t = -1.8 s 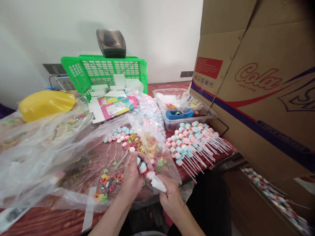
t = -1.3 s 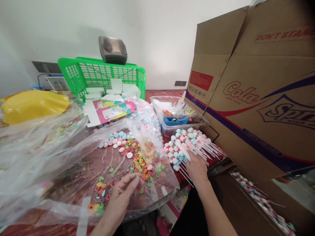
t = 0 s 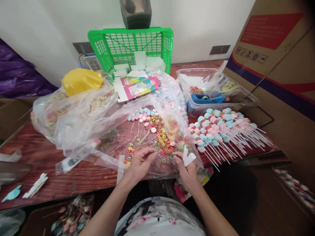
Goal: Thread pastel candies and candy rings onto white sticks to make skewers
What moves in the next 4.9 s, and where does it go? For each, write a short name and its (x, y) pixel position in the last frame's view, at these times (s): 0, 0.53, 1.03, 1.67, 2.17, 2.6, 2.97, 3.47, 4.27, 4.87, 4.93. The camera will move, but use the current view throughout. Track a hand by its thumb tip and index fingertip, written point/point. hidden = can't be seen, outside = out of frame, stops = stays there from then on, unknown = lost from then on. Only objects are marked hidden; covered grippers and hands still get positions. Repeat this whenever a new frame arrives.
bundle of white sticks: (188, 157) (187, 165) (195, 166) (190, 161) (189, 160) (187, 161) (184, 161) (181, 163) (182, 167) stops
pair of white skewer sticks: hidden (179, 158) (175, 151) (172, 148) (171, 149) (170, 149) (167, 149) (166, 149) (169, 153) stops
pink and white candy: (154, 130) (154, 130) (154, 130) hidden hidden hidden (148, 126) (154, 133) (160, 141) stops
left hand: (158, 154)/(160, 153) (178, 149)/(179, 149) (168, 142)/(173, 144) (158, 133)/(156, 134) (154, 131)/(157, 132) unknown
right hand: (176, 157)/(172, 155) (175, 161)/(170, 158) (177, 161)/(172, 155) (176, 159)/(174, 165) (176, 158)/(172, 156) (175, 159)/(171, 157) (174, 160)/(170, 158) (175, 161)/(169, 157) (182, 167)/(173, 160) stops

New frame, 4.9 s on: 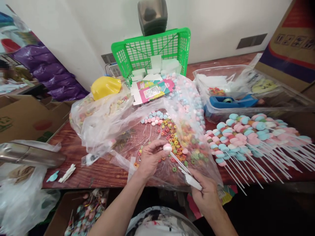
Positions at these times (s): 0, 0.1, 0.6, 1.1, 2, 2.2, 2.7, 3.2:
bundle of white sticks: (193, 182) (193, 181) (194, 182) (192, 176) (221, 170) (203, 171) (219, 174) (219, 177)
pair of white skewer sticks: (179, 163) (179, 163) (178, 163) (179, 158) (200, 158) (192, 159) (201, 158) (203, 159)
pink and white candy: (167, 147) (168, 148) (169, 149) (170, 146) (200, 158) (192, 160) (201, 159) (204, 160)
left hand: (170, 152)/(166, 144) (170, 152)/(166, 144) (170, 151)/(170, 149) (173, 151)/(173, 142) (178, 166)/(181, 163) (175, 171)/(178, 173) (186, 166)/(190, 167) (182, 170)/(188, 170)
right hand: (194, 181)/(183, 172) (193, 180)/(183, 172) (185, 179)/(178, 171) (187, 176)/(180, 172) (201, 168)/(196, 167) (196, 170)/(192, 168) (202, 169)/(199, 169) (206, 172)/(201, 168)

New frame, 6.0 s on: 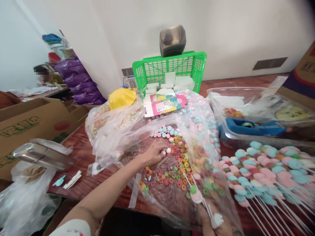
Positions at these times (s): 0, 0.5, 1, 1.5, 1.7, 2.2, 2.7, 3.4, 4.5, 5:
bundle of white sticks: hidden (221, 219) (219, 219) (210, 216) (205, 215) (207, 225) (199, 218) (207, 220) (263, 234) (255, 233)
pair of white skewer sticks: hidden (198, 194) (197, 194) (191, 193) (190, 196) (192, 202) (189, 199) (191, 199) (227, 198) (223, 198)
pink and white candy: hidden (198, 196) (197, 196) (192, 196) (191, 198) (193, 204) (192, 202) (193, 202) (228, 202) (224, 202)
green candy ring: hidden (195, 188) (194, 189) (188, 189) (186, 191) (188, 196) (187, 196) (189, 194) (225, 192) (221, 193)
pink and white candy: (163, 153) (164, 154) (166, 149) (172, 167) (172, 175) (174, 181) (175, 180) (183, 180) (222, 183) (217, 184)
left hand: (166, 154)/(169, 152) (165, 153)/(167, 147) (169, 151)/(169, 154) (176, 173)/(175, 162) (178, 187)/(176, 174) (180, 194)/(177, 178) (177, 185)/(178, 179) (186, 186)/(184, 174) (195, 181)/(198, 183) (190, 189)/(197, 191)

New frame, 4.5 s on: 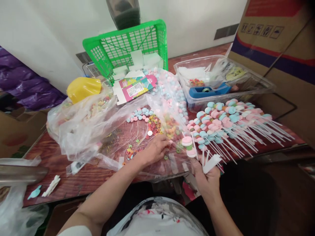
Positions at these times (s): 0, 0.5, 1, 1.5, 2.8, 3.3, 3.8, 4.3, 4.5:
bundle of white sticks: (212, 163) (207, 165) (201, 164) (198, 166) (185, 166) (186, 166) (186, 170) (177, 170) (180, 170)
pair of white skewer sticks: (190, 150) (188, 151) (185, 152) (183, 153) (175, 155) (176, 155) (172, 159) (168, 160) (168, 160)
pink and white candy: (191, 153) (189, 154) (186, 154) (184, 155) (177, 157) (177, 156) (174, 161) (169, 161) (170, 162)
green candy ring: (190, 147) (186, 149) (183, 149) (181, 150) (173, 153) (173, 153) (170, 157) (165, 158) (166, 158)
pink and white candy: (187, 141) (183, 143) (180, 143) (178, 145) (170, 149) (170, 148) (166, 153) (162, 153) (163, 154)
left hand: (169, 147)/(172, 148) (166, 155)/(172, 155) (161, 152)/(169, 152) (155, 152)/(162, 150) unknown
right hand: (192, 161)/(191, 167) (189, 161)/(188, 167) (189, 162)/(186, 166) (188, 164)/(184, 164) (184, 165)/(177, 161) (184, 165)/(178, 159) (180, 170)/(173, 164) (178, 170)/(170, 166) (177, 169)/(172, 171)

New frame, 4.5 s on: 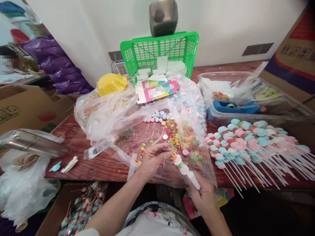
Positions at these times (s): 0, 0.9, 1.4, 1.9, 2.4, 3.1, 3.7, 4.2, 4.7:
bundle of white sticks: (194, 180) (203, 183) (195, 184) (191, 183) (187, 183) (189, 183) (186, 183) (191, 181) (188, 184)
pink and white candy: (177, 160) (184, 162) (180, 162) (177, 162) stops
orange candy ring: (173, 157) (182, 158) (177, 159) (174, 159) (171, 159) (172, 159) stops
blue and white candy: hidden hidden hidden (156, 120) (159, 129) (166, 151) (169, 153) (170, 152) (173, 153)
left hand: (171, 154)/(170, 147) (174, 150)/(173, 138) (165, 137)/(164, 140) (156, 120)/(159, 121) (159, 124)/(162, 124) (169, 153)/(167, 147) (168, 158)/(175, 154) (167, 155)/(164, 139) (171, 154)/(175, 146)
right hand: (191, 178)/(185, 179) (191, 178)/(186, 174) (191, 181)/(185, 172) unknown

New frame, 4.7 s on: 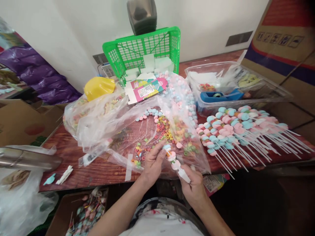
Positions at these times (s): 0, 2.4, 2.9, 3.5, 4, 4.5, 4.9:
bundle of white sticks: (184, 175) (219, 153) (211, 163) (196, 164) (182, 166) (179, 174) (189, 168)
pink candy: hidden hidden (144, 117) (150, 126) (163, 139) (167, 140) (170, 140)
single white stick: hidden (203, 143) (195, 148) (184, 148) (172, 150) (173, 158) (178, 154)
left hand: (164, 149)/(167, 142) (151, 128)/(152, 128) (142, 121)/(144, 121) (151, 125)/(153, 125) (164, 141)/(163, 136) (164, 147)/(170, 144) (173, 141)/(173, 136)
right hand: (182, 173)/(177, 175) (200, 155)/(198, 152) (192, 159)/(192, 155) (188, 164)/(181, 156) (187, 169)/(176, 160) (183, 174)/(173, 158) (186, 166)/(178, 158)

